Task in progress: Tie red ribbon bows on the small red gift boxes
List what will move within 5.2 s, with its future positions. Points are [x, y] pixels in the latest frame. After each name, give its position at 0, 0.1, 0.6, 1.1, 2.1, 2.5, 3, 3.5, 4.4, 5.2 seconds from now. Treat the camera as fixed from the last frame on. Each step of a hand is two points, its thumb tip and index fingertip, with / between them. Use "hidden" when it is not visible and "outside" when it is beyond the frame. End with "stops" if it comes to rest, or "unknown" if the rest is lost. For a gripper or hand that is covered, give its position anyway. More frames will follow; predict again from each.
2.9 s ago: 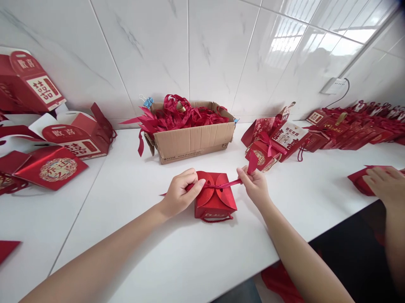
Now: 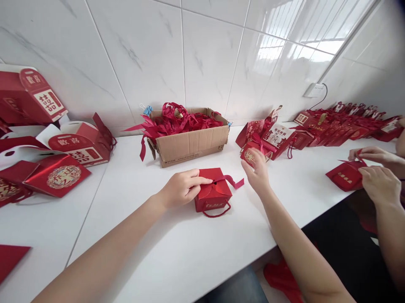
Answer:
small red gift box: [213, 190] [213, 191] [213, 190] [212, 189] [216, 198] [216, 199] [217, 199] [219, 200] [223, 202] [227, 201]
red satin ribbon: [218, 181] [218, 182] [216, 182] [214, 182] [220, 190] [223, 187] [224, 193] [225, 188] [227, 181] [222, 182]
left hand: [196, 184]/[211, 183] [197, 184]/[211, 183] [198, 185]/[212, 184] [193, 184]/[209, 185] [194, 195]/[216, 194] [195, 195]/[216, 195] [196, 196]/[218, 195] [197, 196]/[219, 196] [203, 198]/[223, 195] [226, 175]/[228, 179]

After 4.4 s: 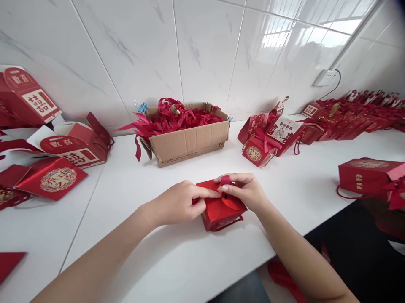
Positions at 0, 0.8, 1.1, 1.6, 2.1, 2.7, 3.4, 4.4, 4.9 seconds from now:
left hand: [199, 202]/[221, 198] [223, 178]/[225, 182] [221, 174]/[220, 180] [221, 173]/[220, 182] [221, 172]/[221, 179] [221, 173]/[222, 181] [214, 192]/[205, 200] [200, 193]/[195, 199] [221, 174]/[224, 178]
right hand: [220, 189]/[219, 186] [220, 187]/[217, 188] [224, 180]/[222, 179] [224, 180]/[216, 186] [226, 183]/[230, 189] [221, 187]/[221, 182] [228, 182]/[228, 185] [224, 181]/[223, 185] [224, 193]/[220, 202]

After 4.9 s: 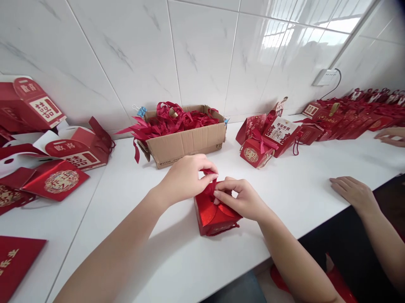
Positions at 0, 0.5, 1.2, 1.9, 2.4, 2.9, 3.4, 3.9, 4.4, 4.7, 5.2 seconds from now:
small red gift box: [216, 211] [217, 207] [219, 202] [217, 199] [214, 197] [215, 198] [218, 198] [217, 198] [217, 197] [217, 197] [212, 203]
red satin ribbon: [211, 183] [214, 182] [217, 175] [214, 178] [213, 176] [213, 177] [218, 176] [219, 175] [218, 176] [217, 178] [214, 188]
left hand: [214, 175]/[218, 179] [211, 168]/[202, 162] [219, 182]/[214, 179] [217, 181]/[216, 177] [214, 180]/[214, 171] [215, 180]/[216, 168] [218, 174]/[220, 163] [219, 179]/[221, 183] [214, 180]/[216, 184] [211, 183]/[211, 186] [201, 180]/[206, 185]
right hand: [217, 194]/[214, 203] [217, 183]/[215, 187] [220, 181]/[218, 177] [220, 180]/[217, 176] [219, 183]/[213, 178] [223, 180]/[216, 180] [223, 177]/[224, 175] [223, 177]/[224, 171] [222, 181]/[222, 175] [223, 182]/[221, 177] [226, 170]/[220, 169]

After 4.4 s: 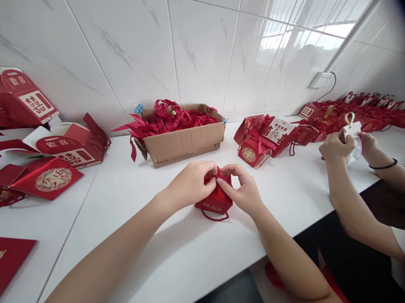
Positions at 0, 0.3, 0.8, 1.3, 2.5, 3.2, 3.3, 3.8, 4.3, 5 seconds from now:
small red gift box: [215, 196] [215, 196] [210, 201] [209, 203] [206, 203] [206, 204] [205, 203] [206, 203] [207, 202] [209, 201]
red satin ribbon: [216, 175] [215, 177] [211, 187] [206, 191] [206, 192] [208, 191] [207, 191] [207, 191] [207, 193] [209, 190]
left hand: [212, 179]/[214, 182] [209, 181]/[209, 185] [199, 178]/[204, 183] [196, 187]/[197, 194] [198, 191]/[194, 197] [196, 188]/[190, 196] [193, 188]/[189, 195] [187, 191]/[182, 196] [184, 194]/[180, 197] [200, 202]/[187, 192]
right hand: [220, 180]/[220, 174] [221, 181]/[219, 176] [224, 169]/[218, 168] [237, 206]/[236, 208] [242, 224]/[241, 223] [222, 190]/[220, 193] [225, 190]/[224, 193] [231, 191]/[233, 194] [235, 193]/[238, 196] [229, 191]/[221, 180]

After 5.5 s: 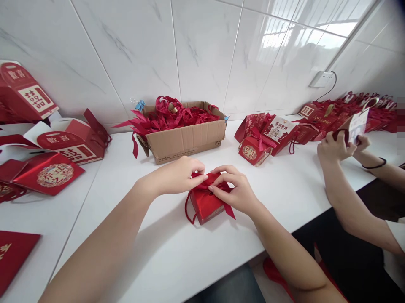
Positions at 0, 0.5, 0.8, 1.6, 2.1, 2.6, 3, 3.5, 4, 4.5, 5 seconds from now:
small red gift box: [210, 199] [211, 200] [211, 199] [212, 198] [210, 195] [210, 196] [211, 196] [210, 195] [209, 197] [203, 201] [202, 201]
red satin ribbon: [209, 185] [209, 187] [209, 187] [220, 187] [218, 184] [217, 186] [215, 185] [210, 185] [208, 187] [202, 190] [201, 188]
left hand: [208, 177]/[195, 185] [202, 176]/[197, 183] [204, 173]/[201, 177] [214, 187]/[210, 192] [211, 185]/[209, 189] [209, 187]/[209, 190] [209, 189]/[210, 183] [193, 192]/[199, 188] [191, 193]/[194, 195] [187, 200]/[189, 204] [192, 195]/[194, 191]
right hand: [211, 187]/[213, 190] [213, 188]/[217, 193] [214, 189]/[217, 193] [230, 212]/[239, 224] [224, 207]/[237, 217] [233, 206]/[245, 220] [245, 199]/[250, 206] [221, 183]/[223, 186] [221, 181]/[225, 188] [217, 182]/[222, 191] [216, 184]/[221, 191]

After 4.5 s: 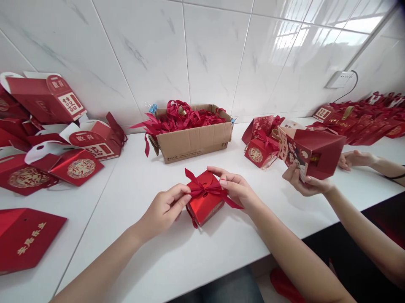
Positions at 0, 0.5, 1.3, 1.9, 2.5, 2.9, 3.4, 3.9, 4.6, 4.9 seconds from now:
small red gift box: [205, 199] [204, 199] [204, 193] [207, 195] [207, 197] [205, 197] [205, 196] [205, 196] [204, 189] [205, 189]
red satin ribbon: [204, 189] [204, 186] [204, 182] [207, 186] [207, 187] [206, 187] [207, 186] [207, 184] [205, 179] [206, 179]
left hand: [190, 196]/[192, 201] [195, 192]/[198, 188] [197, 185]/[199, 188] [205, 202]/[191, 197] [205, 203]/[191, 198] [202, 203]/[189, 198] [202, 202]/[187, 197] [202, 203]/[195, 183] [199, 208]/[192, 172] [195, 215]/[192, 169]
right hand: [219, 181]/[224, 191] [218, 183]/[223, 190] [220, 177]/[223, 186] [219, 177]/[229, 189] [217, 180]/[225, 192] [222, 177]/[231, 186] [222, 177]/[224, 183] [222, 179]/[219, 173] [214, 203]/[217, 159] [218, 210]/[222, 155]

